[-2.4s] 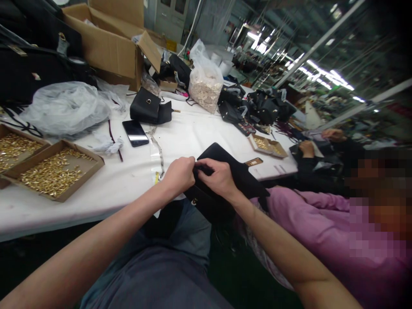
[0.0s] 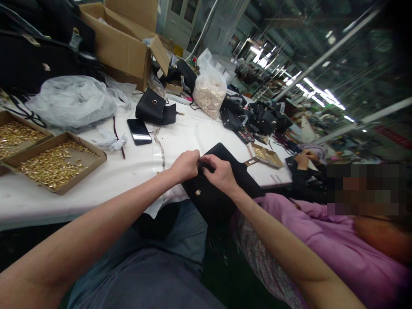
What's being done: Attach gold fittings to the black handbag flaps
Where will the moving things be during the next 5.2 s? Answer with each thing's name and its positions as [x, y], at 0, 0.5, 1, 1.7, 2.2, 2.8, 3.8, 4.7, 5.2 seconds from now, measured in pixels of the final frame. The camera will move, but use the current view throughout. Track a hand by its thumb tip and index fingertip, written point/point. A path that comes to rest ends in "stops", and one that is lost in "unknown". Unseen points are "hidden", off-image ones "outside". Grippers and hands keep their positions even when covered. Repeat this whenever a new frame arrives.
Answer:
black handbag with open flap and gold clasp: [222, 185] [221, 185] [221, 184] [219, 183] [217, 183] [217, 182] [218, 183] [223, 173] [222, 176]

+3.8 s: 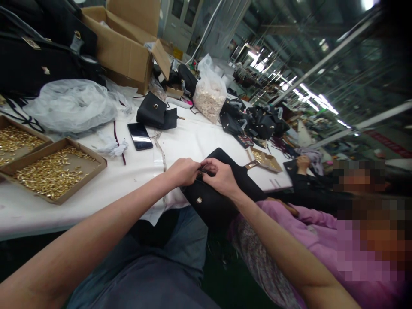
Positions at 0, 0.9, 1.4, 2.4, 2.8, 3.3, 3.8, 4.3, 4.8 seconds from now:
black handbag with open flap and gold clasp: [221, 191] [226, 181] stops
right hand: [203, 174]/[202, 165] [209, 180]/[206, 165] [213, 181]/[209, 171] [211, 177]/[203, 171] [208, 177]/[202, 171] [211, 177]/[203, 167] [214, 176]/[203, 167] [213, 179]/[204, 163] [209, 182]/[203, 163]

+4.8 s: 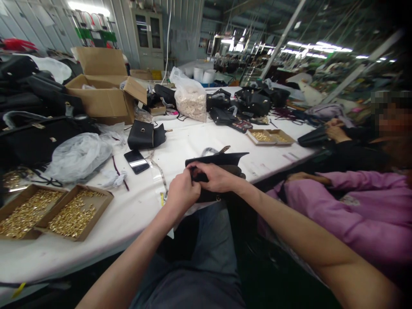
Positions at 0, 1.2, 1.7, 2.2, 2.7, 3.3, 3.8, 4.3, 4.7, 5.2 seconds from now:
black handbag with open flap and gold clasp: [214, 179] [218, 187] [216, 185] [214, 185] [215, 186] stops
left hand: [192, 183]/[193, 175] [189, 182]/[193, 182] [189, 180]/[193, 181] [188, 179]/[191, 181] [187, 182]/[190, 183] [190, 187]/[191, 189] stops
right hand: [199, 183]/[187, 168] [196, 187]/[187, 173] [195, 179]/[196, 185] [191, 183]/[196, 188] [191, 183]/[196, 188] [194, 184]/[197, 189] [196, 186]/[193, 184] [195, 185]/[194, 187] [196, 186]/[195, 188] [197, 187]/[200, 189]

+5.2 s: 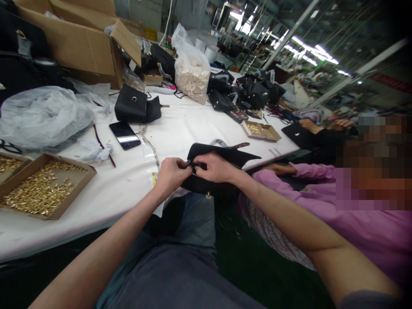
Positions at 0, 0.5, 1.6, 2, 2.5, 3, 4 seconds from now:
black handbag with open flap and gold clasp: [216, 173] [216, 171] [217, 172] [217, 172] [214, 169] [204, 160] [205, 163]
left hand: [191, 169]/[191, 169] [190, 166]/[190, 163] [193, 168]/[199, 164] [193, 170]/[196, 165] [192, 167]/[195, 156] [182, 166]/[186, 163] [182, 166]/[185, 169]
right hand: [197, 169]/[199, 172] [198, 167]/[193, 164] [198, 170]/[194, 171] [198, 171]/[193, 170] [197, 167]/[191, 166] [189, 165]/[184, 166] [190, 170]/[188, 169]

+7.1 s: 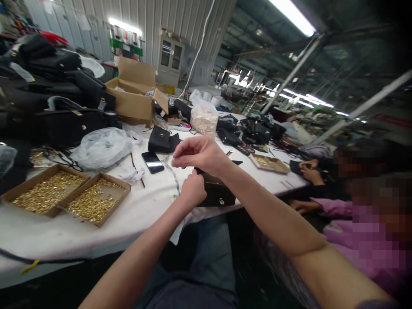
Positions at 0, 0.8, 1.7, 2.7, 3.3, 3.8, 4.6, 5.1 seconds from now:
left hand: [201, 187]/[203, 180] [199, 182]/[201, 183] [199, 180]/[200, 181] [197, 181]/[199, 182] [197, 181]/[201, 183] [197, 182]/[200, 184] [199, 184]/[199, 175] [198, 194]/[196, 185]
right hand: [172, 165]/[174, 158] [209, 179]/[204, 180] [205, 180]/[203, 181] [203, 181]/[202, 183] [202, 182]/[202, 176] [202, 182]/[202, 178] [203, 188]/[201, 186] [204, 188]/[201, 186]

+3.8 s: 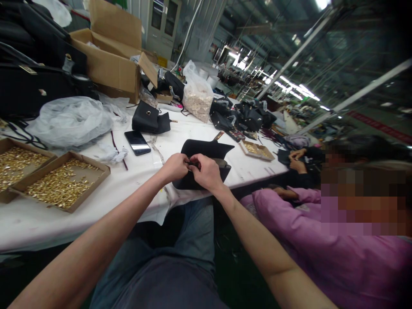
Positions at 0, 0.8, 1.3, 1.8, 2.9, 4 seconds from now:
left hand: [185, 166]/[189, 167] [187, 168]/[188, 159] [185, 178]/[184, 168] [187, 187]/[184, 170] [189, 185]/[186, 173] [187, 181]/[180, 168]
right hand: [191, 166]/[191, 162] [191, 172]/[189, 170] [192, 172]/[189, 170] [191, 174]/[189, 173] [193, 173]/[191, 173] [224, 172]/[218, 166]

